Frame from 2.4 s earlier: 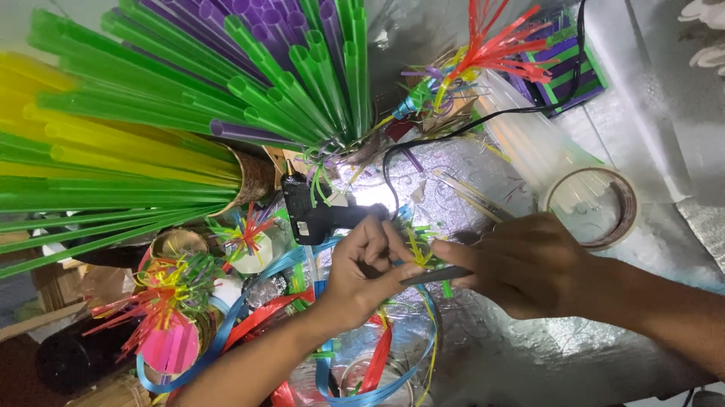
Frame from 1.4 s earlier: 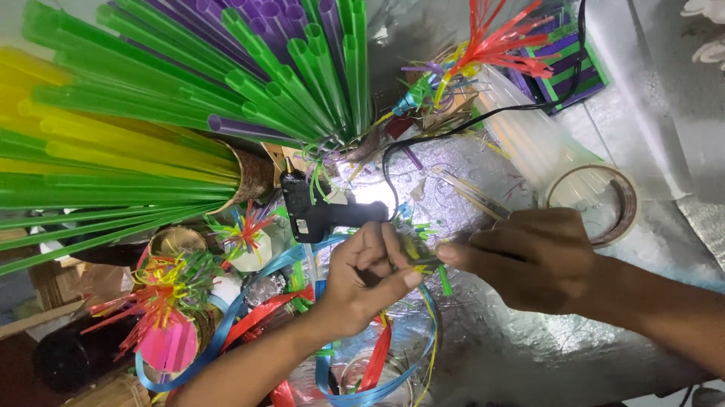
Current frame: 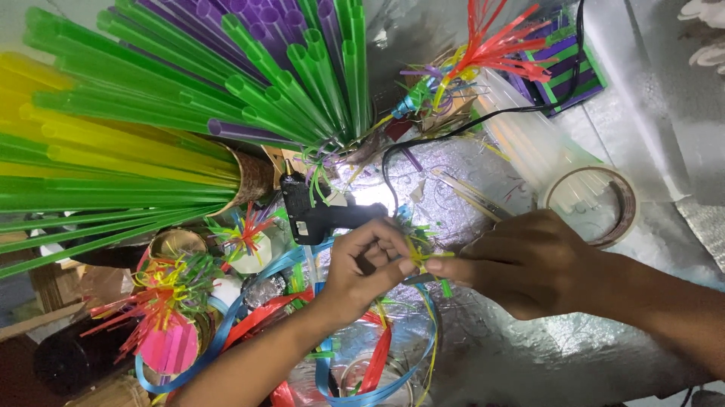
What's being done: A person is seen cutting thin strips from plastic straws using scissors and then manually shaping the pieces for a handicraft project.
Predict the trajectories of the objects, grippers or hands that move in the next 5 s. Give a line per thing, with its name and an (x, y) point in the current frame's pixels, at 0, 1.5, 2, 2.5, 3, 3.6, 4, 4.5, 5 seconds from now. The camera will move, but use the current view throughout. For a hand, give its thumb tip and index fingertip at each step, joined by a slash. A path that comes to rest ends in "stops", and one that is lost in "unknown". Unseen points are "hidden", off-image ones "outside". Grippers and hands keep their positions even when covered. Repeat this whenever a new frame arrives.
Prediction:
black-handled scissors: (455, 257) (445, 256) (445, 255) (447, 256) (441, 260) (437, 258) (493, 224) (461, 264) (453, 265)
left hand: (412, 261)/(405, 257) (423, 272)/(413, 255) (423, 268)/(420, 253) (426, 268)/(421, 254) (420, 270)/(420, 260) (425, 267)/(422, 262) (428, 268)/(421, 265) (413, 260)/(403, 252) (414, 260)/(412, 258)
right hand: (457, 274)/(434, 265) (483, 253)/(431, 264) (484, 246)/(433, 261) (478, 253)/(433, 263) (452, 262)/(434, 264) (462, 255)/(429, 260) (506, 222)/(482, 213) (466, 271)/(449, 231) (467, 262)/(431, 269)

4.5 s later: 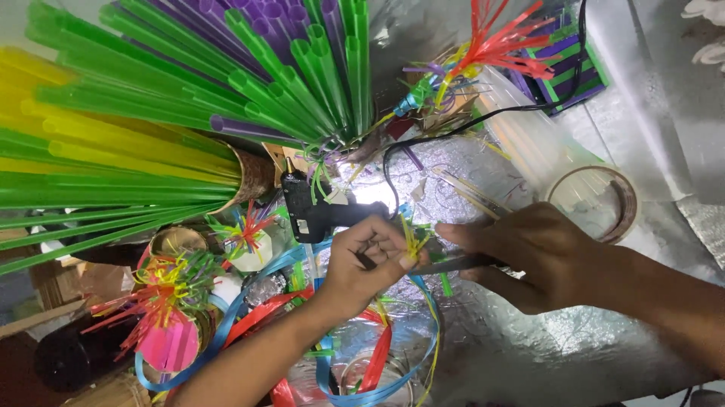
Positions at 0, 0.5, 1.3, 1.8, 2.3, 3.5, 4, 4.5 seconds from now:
black-handled scissors: (462, 262) (455, 263) (454, 262) (455, 259) (511, 233) (474, 276) (442, 256) (459, 288)
small yellow fringed straw piece: (413, 245) (424, 254) (428, 258) (426, 257) (416, 256) (392, 259) (365, 268) (375, 273)
left hand: (414, 259)/(405, 250) (416, 259)/(413, 256) (428, 273)/(422, 265) (423, 271)/(421, 270) (413, 269)/(405, 261) (387, 258)/(382, 253) (361, 271)/(350, 276) (373, 279)/(360, 280)
right hand: (467, 270)/(450, 230) (469, 260)/(432, 268) (479, 262)/(439, 271) (456, 255)/(442, 258) (499, 236)/(507, 211) (458, 270)/(462, 265) (454, 276)/(433, 250) (466, 339)/(443, 280)

